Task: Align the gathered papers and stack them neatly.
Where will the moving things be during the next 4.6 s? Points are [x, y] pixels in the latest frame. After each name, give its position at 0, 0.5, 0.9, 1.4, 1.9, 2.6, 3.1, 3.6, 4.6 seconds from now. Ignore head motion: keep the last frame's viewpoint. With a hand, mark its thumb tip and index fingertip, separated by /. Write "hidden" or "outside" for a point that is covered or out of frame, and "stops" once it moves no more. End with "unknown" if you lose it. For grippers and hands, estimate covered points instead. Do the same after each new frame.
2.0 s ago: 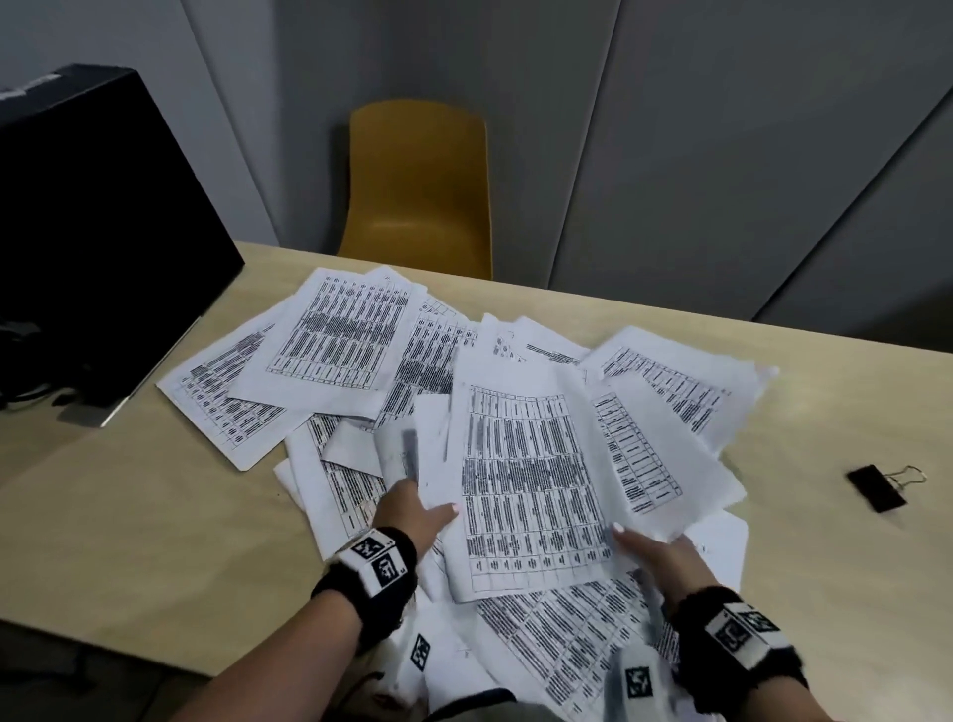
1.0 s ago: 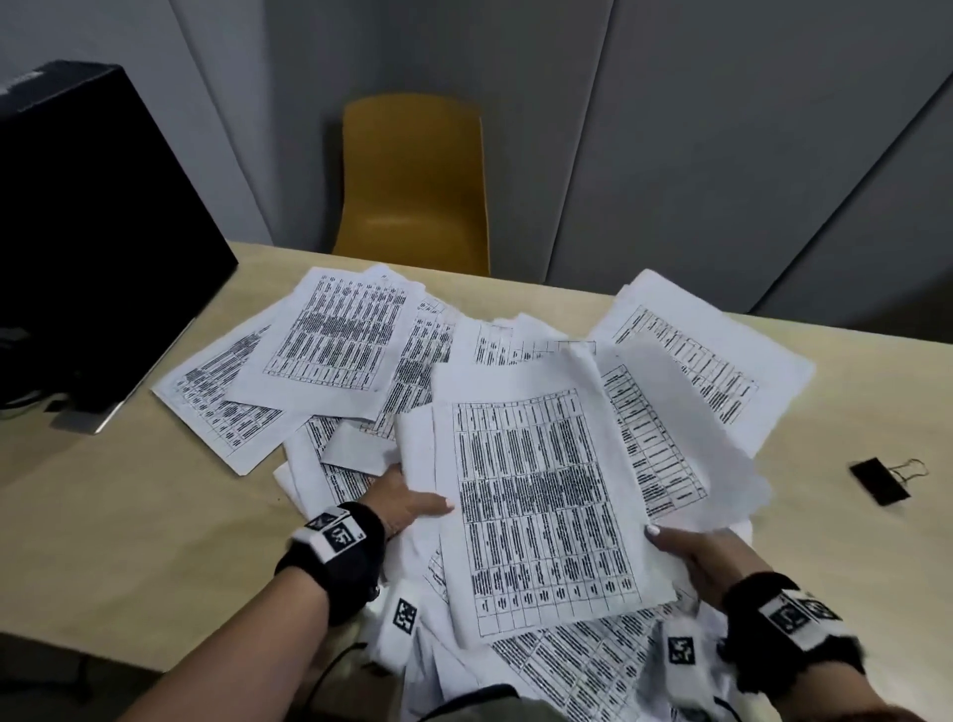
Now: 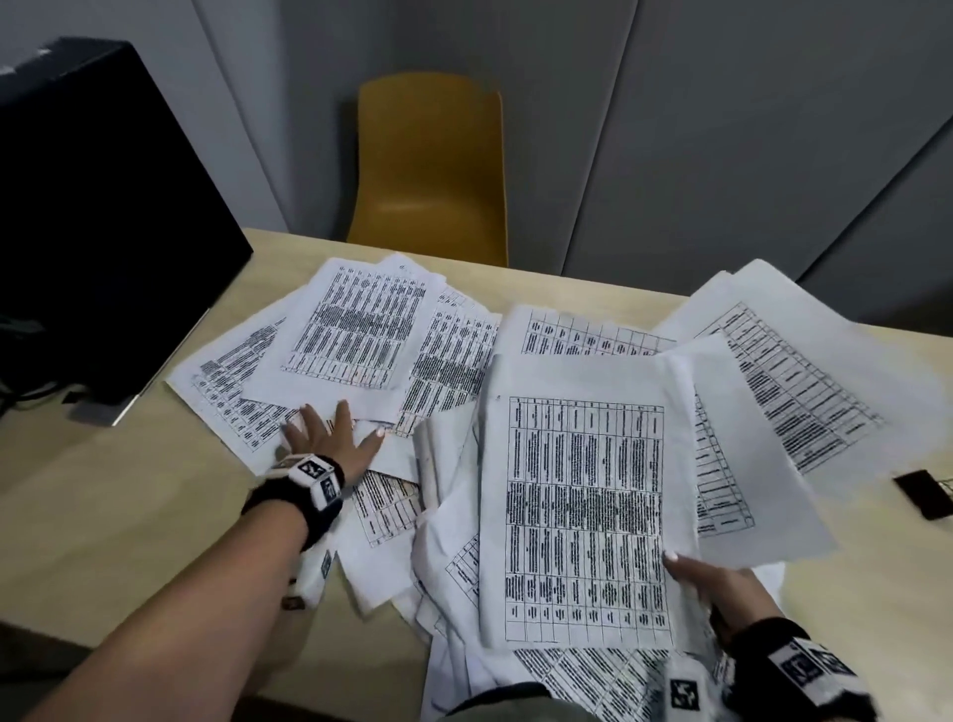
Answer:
small bunch of printed sheets: [343, 350] [354, 381] [370, 397] [400, 417] [427, 398] [442, 383] [421, 392] [426, 396] [351, 150]
left hand: [383, 430]/[342, 402] [375, 435]/[349, 420] [380, 475]/[372, 450] [355, 467]/[305, 439] [401, 422]/[346, 407] [434, 436]/[405, 439] [383, 465]/[324, 406] [390, 478]/[367, 468] [306, 285]/[300, 325]
right hand: [655, 565]/[664, 583] [654, 567]/[669, 586] [655, 572]/[662, 602] [662, 567]/[665, 572] [659, 573]/[666, 581] [674, 565]/[663, 578] [661, 564]/[667, 567] stops

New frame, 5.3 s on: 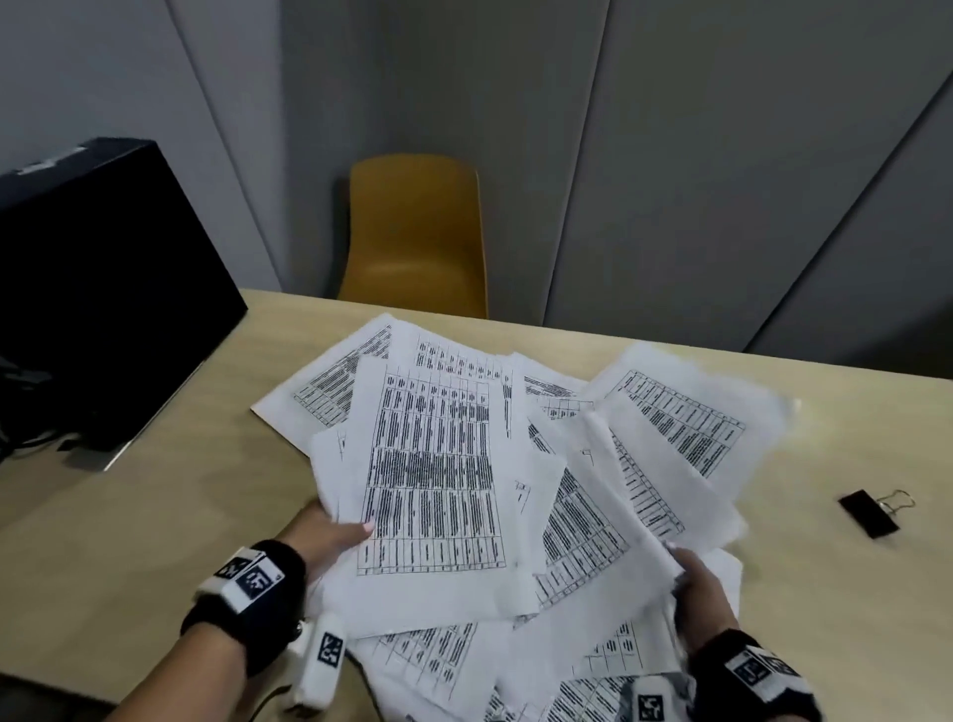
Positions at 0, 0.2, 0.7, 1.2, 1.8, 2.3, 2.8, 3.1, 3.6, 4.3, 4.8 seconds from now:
stack of printed papers: [581, 536] [543, 520] [540, 522] [542, 522] [546, 529] [547, 521] [577, 501] [605, 498] [659, 523] [648, 527] [662, 527]
single printed sheet: [331, 384] [331, 384] [331, 384] [331, 384] [331, 384] [331, 384] [367, 381] [368, 439] [425, 482] hidden hidden
few loose printed sheets: hidden hidden hidden hidden hidden hidden hidden hidden hidden [442, 476] [481, 438]
left hand: [370, 534]/[369, 519] [385, 509]/[381, 498] [402, 501]/[394, 479] [373, 471]/[375, 464] [422, 483]/[425, 490] [445, 515]/[444, 491] [379, 492]/[363, 454] [393, 506]/[399, 489] [419, 504]/[391, 481] [468, 495]/[415, 470] [486, 473]/[434, 428]
right hand: [642, 536]/[641, 561] [681, 518]/[653, 543] [616, 601]/[630, 595] [620, 606]/[640, 609] [616, 577]/[610, 566] [606, 561]/[602, 562] [638, 593]/[629, 599] [654, 593]/[639, 611] [679, 625]/[674, 667] [685, 630]/[666, 655] [707, 639]/[684, 647]

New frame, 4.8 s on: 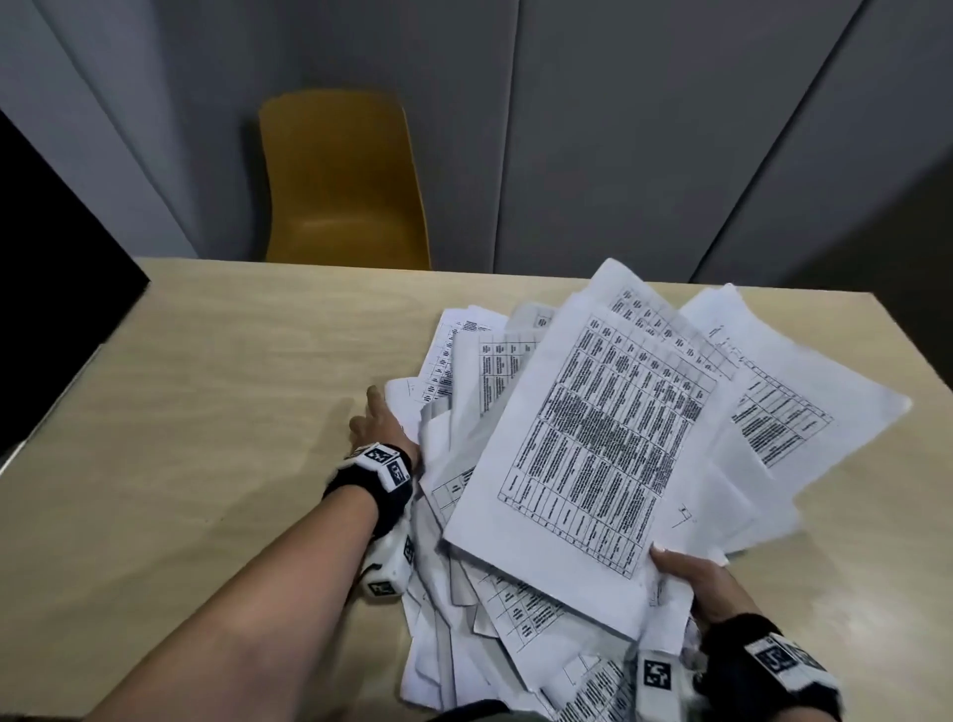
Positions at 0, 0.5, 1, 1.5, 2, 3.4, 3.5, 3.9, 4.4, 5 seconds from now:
stack of printed papers: [603, 462] [599, 461] [532, 479] [531, 478] [530, 471] [566, 481] [570, 480] [515, 480] [487, 472] [420, 493]
few loose printed sheets: [420, 395] [410, 405] [344, 456] [353, 442] [301, 405] [383, 321] [404, 375] [454, 496] hidden hidden
left hand: [427, 430]/[369, 390] [396, 449]/[391, 428] [350, 496]/[348, 484] [356, 477]/[346, 474] [210, 406]/[209, 409] [253, 316]/[244, 312] [299, 367]/[294, 359] [393, 463]/[377, 450] [397, 495]/[389, 466] [322, 498]/[323, 482]
right hand: [646, 560]/[626, 569] [648, 550]/[635, 569] [597, 535]/[615, 527] [582, 543]/[597, 530] [585, 525]/[616, 525] [589, 544]/[604, 519] [584, 535]/[608, 521] [582, 547]/[590, 523] [570, 502]/[569, 496] [557, 504]/[602, 463]

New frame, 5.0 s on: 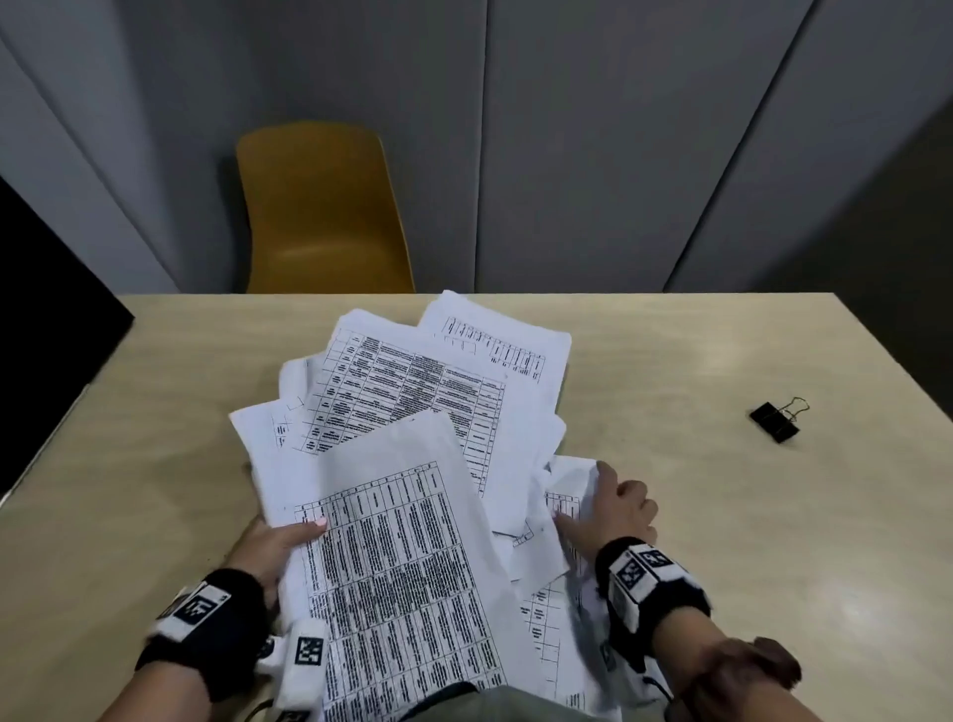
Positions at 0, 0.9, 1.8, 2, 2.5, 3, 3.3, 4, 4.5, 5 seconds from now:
stack of printed papers: [424, 514] [439, 520] [431, 510] [440, 514] [453, 485] [467, 496] [480, 401] [492, 312] [492, 331] [488, 360]
single printed sheet: [578, 573] [631, 451] [457, 488] [440, 536] hidden hidden hidden hidden hidden hidden
left hand: [326, 527]/[326, 510] [351, 533]/[317, 517] [338, 513]/[348, 518] [355, 539]/[350, 522] [366, 535]/[358, 494] [379, 535]/[371, 503] [369, 441]/[355, 412] [356, 393]/[342, 382] [356, 397]/[335, 382] [372, 388]/[362, 369]
right hand: [560, 515]/[599, 471] [708, 426]/[691, 401] [550, 449]/[546, 429] [524, 491]/[528, 466] [543, 462]/[571, 446] [535, 516]/[542, 501] [565, 436]/[574, 430] [583, 385]/[592, 387] [593, 393]/[607, 358] [576, 388]/[591, 347]

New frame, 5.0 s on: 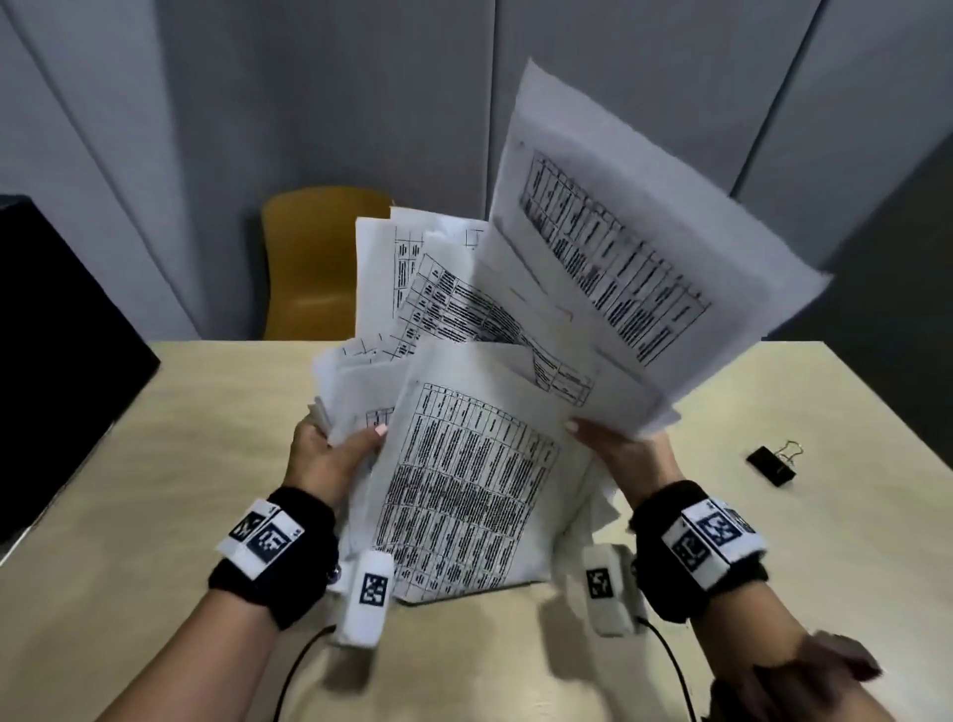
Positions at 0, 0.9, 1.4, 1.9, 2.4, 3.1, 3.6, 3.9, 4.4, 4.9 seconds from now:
stack of printed papers: [491, 402] [479, 383] [480, 397] [478, 397] [486, 402] [482, 402] [489, 398] [478, 408] [470, 436] [479, 426]
left hand: [384, 427]/[375, 410] [378, 438]/[365, 424] [386, 441]/[376, 435] [357, 441]/[344, 424] [351, 455]/[338, 406] [344, 460]/[344, 412] [350, 433]/[339, 415] [359, 479]/[362, 426] [365, 455]/[359, 395] [363, 435]/[356, 388]
right hand: [573, 428]/[585, 390] [557, 443]/[567, 401] [557, 440]/[570, 402] [586, 450]/[592, 410] [600, 444]/[601, 398] [589, 437]/[584, 382] [581, 419]/[597, 397] [562, 447]/[572, 397] [572, 457]/[571, 398] [573, 447]/[583, 390]

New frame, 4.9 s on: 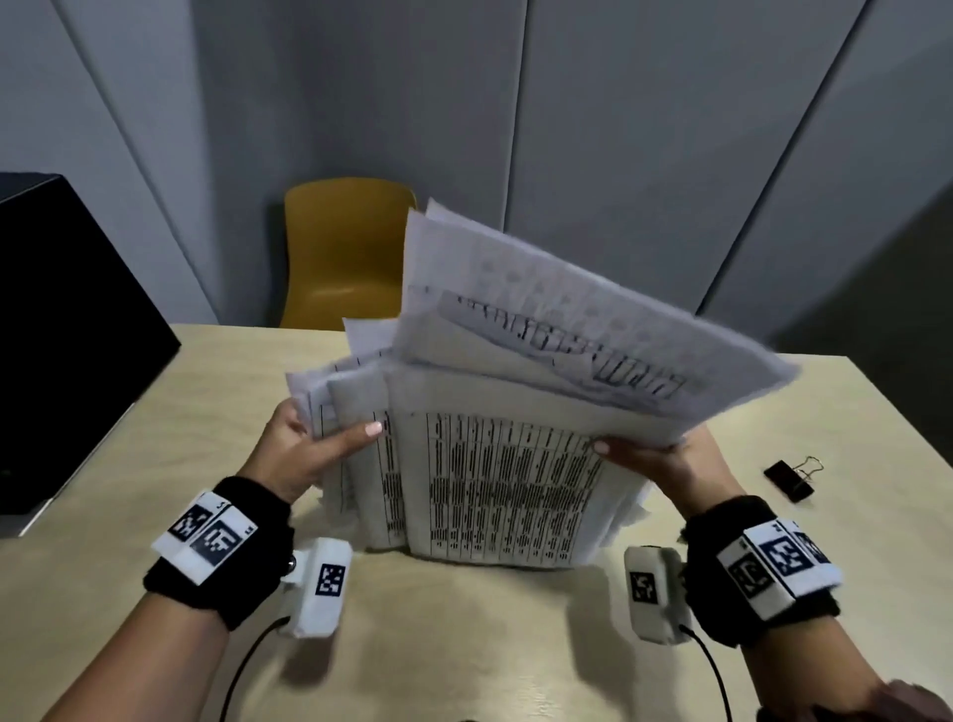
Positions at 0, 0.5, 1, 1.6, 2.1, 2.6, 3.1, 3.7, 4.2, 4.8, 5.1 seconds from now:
stack of printed papers: [499, 424] [497, 439] [502, 422] [497, 439] [488, 466] [490, 466] [497, 448] [495, 454] [502, 458] [510, 462] [495, 458]
left hand: [383, 427]/[379, 380] [407, 454]/[396, 391] [419, 426]/[410, 397] [407, 435]/[417, 396] [407, 445]/[411, 405] [397, 430]/[390, 410] [417, 441]/[407, 406] [345, 404]/[361, 390] [351, 476]/[354, 461] [351, 461]/[362, 456] [308, 344]/[324, 343]
right hand: [592, 450]/[605, 393] [590, 447]/[604, 395] [573, 432]/[586, 400] [562, 338]/[619, 213] [500, 420]/[488, 337] [571, 461]/[581, 409] [588, 427]/[588, 415] [591, 435]/[601, 419] [595, 426]/[605, 410] [605, 439]/[614, 412] [600, 438]/[609, 408]

